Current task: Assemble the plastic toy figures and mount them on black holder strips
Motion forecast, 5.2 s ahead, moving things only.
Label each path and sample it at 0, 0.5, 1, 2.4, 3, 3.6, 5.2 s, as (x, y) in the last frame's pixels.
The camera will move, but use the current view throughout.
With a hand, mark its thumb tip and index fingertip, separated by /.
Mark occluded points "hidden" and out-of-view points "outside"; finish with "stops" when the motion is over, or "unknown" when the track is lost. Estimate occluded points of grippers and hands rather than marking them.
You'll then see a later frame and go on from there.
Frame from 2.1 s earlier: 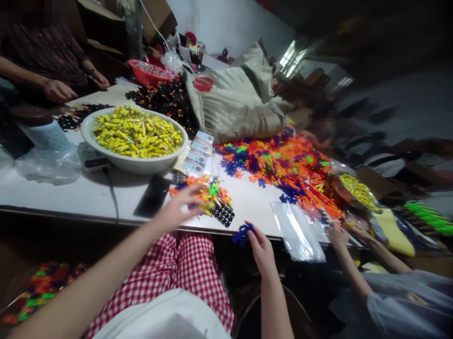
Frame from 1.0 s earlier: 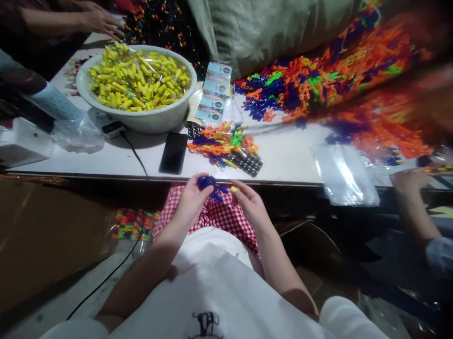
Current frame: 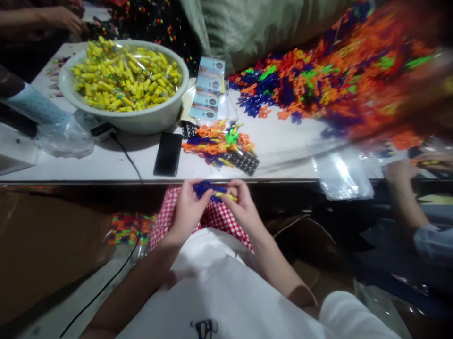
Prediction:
blue plastic toy figure: (207, 190) (196, 144) (188, 114) stops
yellow plastic toy part: (226, 196) (209, 148) (198, 119) (198, 119) (198, 119) (198, 119) hidden
orange plastic toy figure: hidden hidden (265, 113) (220, 188) (212, 196) (213, 195) hidden
yellow plastic toy part: hidden hidden hidden (234, 195) (232, 191) (221, 197) hidden
left hand: (210, 190)/(199, 183) (159, 90)/(153, 86) unknown
right hand: (220, 196)/(226, 186) (239, 114)/(245, 105) (257, 121)/(261, 113) (231, 199)/(232, 191) (232, 194)/(233, 189) (225, 199)/(226, 196) (272, 133)/(282, 127)

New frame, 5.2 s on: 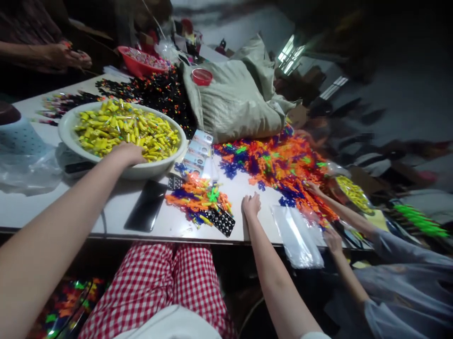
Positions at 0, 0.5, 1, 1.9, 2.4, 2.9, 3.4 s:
red plastic toy figure: hidden hidden hidden (207, 241) (190, 248) (178, 237) (179, 241)
yellow plastic toy part: hidden hidden (139, 135) (213, 260) (210, 259) (217, 261) (203, 264)
left hand: (156, 155)/(144, 153) (145, 162)/(143, 156) (142, 149)/(135, 145) (209, 256)/(208, 251) (196, 254)/(196, 250) (203, 256)/(192, 233) (201, 257)/(186, 239)
right hand: (248, 196)/(255, 192) (244, 177)/(247, 173) (246, 175)/(246, 176) (217, 237)/(213, 232) (218, 266)/(214, 256) (222, 261)/(209, 249) (206, 269)/(202, 259)

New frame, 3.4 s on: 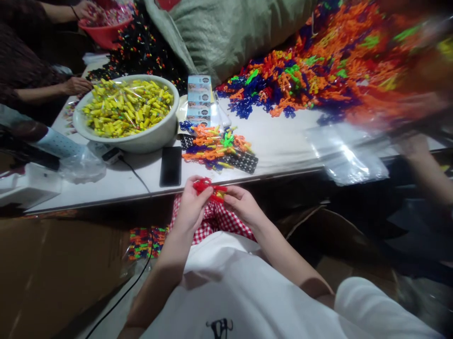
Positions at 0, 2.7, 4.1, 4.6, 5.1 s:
red plastic toy figure: (208, 189) (213, 140) stops
blue plastic toy figure: hidden hidden (265, 162) (242, 177) (222, 198)
right hand: (223, 196)/(221, 192) (258, 112)/(264, 105) (278, 162)/(277, 160) (252, 176)/(253, 163) (224, 183)/(219, 189)

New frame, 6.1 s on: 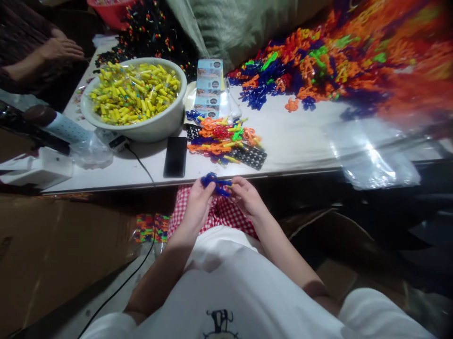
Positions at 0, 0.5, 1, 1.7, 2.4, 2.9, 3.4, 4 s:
blue plastic toy figure: (214, 184) (212, 186) (215, 187) (208, 172) (199, 138) stops
yellow plastic toy part: (229, 187) (225, 188) (229, 189) (221, 175) (211, 143) (211, 143) (211, 143) hidden
left hand: (216, 182)/(211, 176) (215, 184)/(207, 180) (217, 184)/(211, 180) (214, 174)/(206, 165) (161, 114)/(156, 118) (149, 103)/(152, 110) (149, 100)/(149, 106) (195, 114)/(200, 125)
right hand: (232, 185)/(232, 183) (229, 187)/(231, 187) (234, 189)/(238, 188) (225, 175)/(232, 171) (273, 118)/(282, 108) (277, 79)/(277, 78) (268, 79)/(275, 78) (258, 103)/(257, 111)

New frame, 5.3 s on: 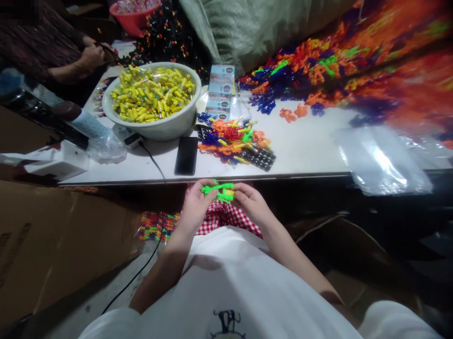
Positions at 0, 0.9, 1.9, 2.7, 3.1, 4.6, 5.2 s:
green plastic toy figure: (218, 191) (221, 196) (218, 116) stops
yellow plastic toy part: (229, 192) (230, 196) (225, 122) hidden hidden hidden hidden
blue plastic toy figure: hidden hidden (267, 107) (267, 107) (276, 132) (209, 191) (216, 194)
yellow plastic toy part: hidden hidden hidden hidden (143, 96) (238, 200) (224, 200)
left hand: (217, 190)/(213, 184) (223, 194)/(219, 189) (169, 119)/(171, 117) (157, 102)/(154, 97) (150, 97)/(147, 95) (209, 179)/(207, 173) (212, 182)/(201, 182)
right hand: (234, 192)/(230, 190) (236, 195)/(235, 183) (278, 117)/(283, 107) (273, 116)/(270, 118) (283, 139)/(280, 138) (239, 202)/(240, 199) (230, 197)/(229, 208)

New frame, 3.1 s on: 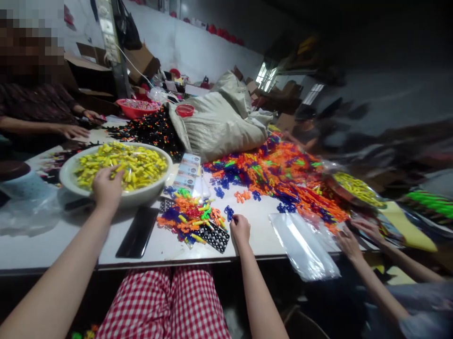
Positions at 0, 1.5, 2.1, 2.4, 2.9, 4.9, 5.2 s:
blue plastic toy figure: (229, 213) (153, 292) (159, 298) (159, 295) (162, 292) hidden hidden
yellow plastic toy part: (117, 171) (185, 302) (168, 306) (167, 302) (168, 299) hidden hidden
left hand: (124, 174)/(121, 170) (156, 272)/(156, 264) (159, 277)/(146, 278) (159, 277)/(146, 276) (163, 275)/(150, 274) (134, 190)/(136, 192) (140, 186)/(139, 191)
right hand: (235, 219)/(233, 217) (186, 308)/(188, 301) (176, 300)/(172, 319) (177, 297)/(173, 316) (176, 294)/(172, 312) unknown

